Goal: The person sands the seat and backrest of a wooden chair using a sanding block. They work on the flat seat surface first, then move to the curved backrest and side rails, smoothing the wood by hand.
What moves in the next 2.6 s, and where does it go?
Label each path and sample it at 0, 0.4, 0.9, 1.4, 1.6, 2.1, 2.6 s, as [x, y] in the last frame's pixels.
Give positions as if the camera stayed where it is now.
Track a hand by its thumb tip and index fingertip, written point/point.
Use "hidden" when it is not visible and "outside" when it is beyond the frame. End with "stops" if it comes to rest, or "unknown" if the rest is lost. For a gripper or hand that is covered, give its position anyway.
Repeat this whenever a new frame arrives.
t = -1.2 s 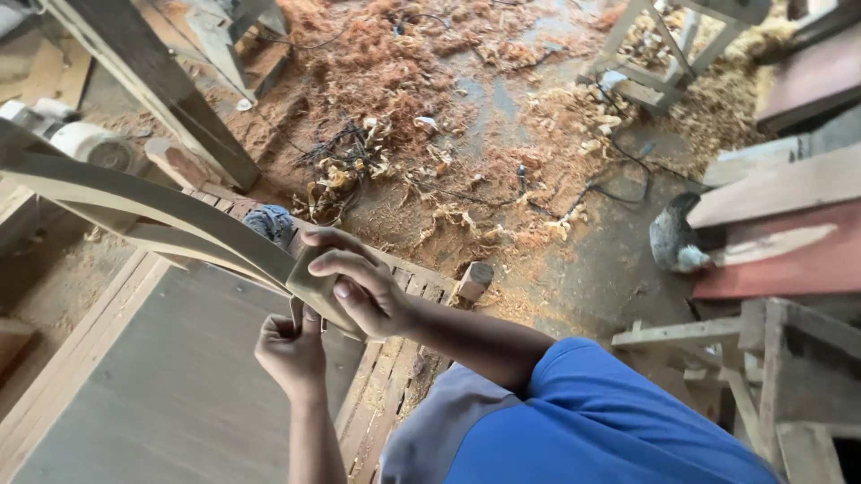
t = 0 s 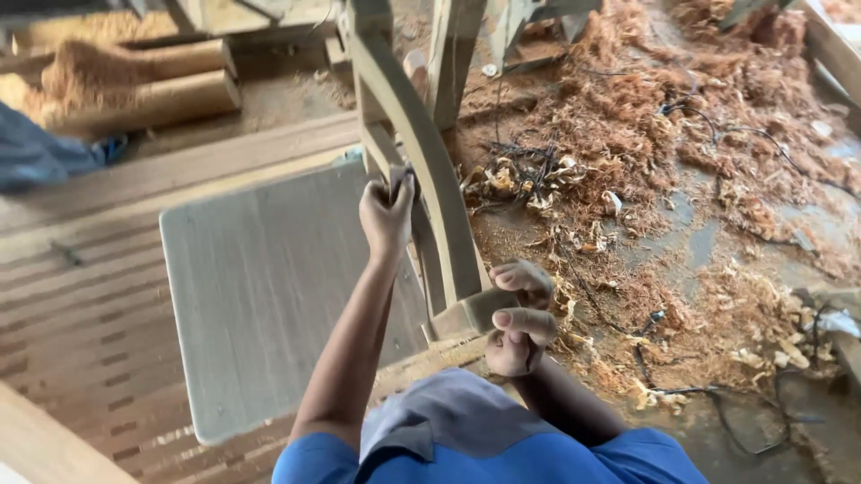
small folded sanding pad: [400, 180] [370, 133] [366, 151] [362, 137] [370, 161] [366, 154] [387, 186]
left hand: [407, 178]/[392, 195] [388, 136]/[372, 153] [378, 144]/[364, 168] [373, 132]/[365, 153] [390, 157]/[383, 174] [393, 160]/[378, 177] [407, 193]/[392, 200]
right hand: [516, 332]/[497, 321] [506, 334]/[491, 320] stops

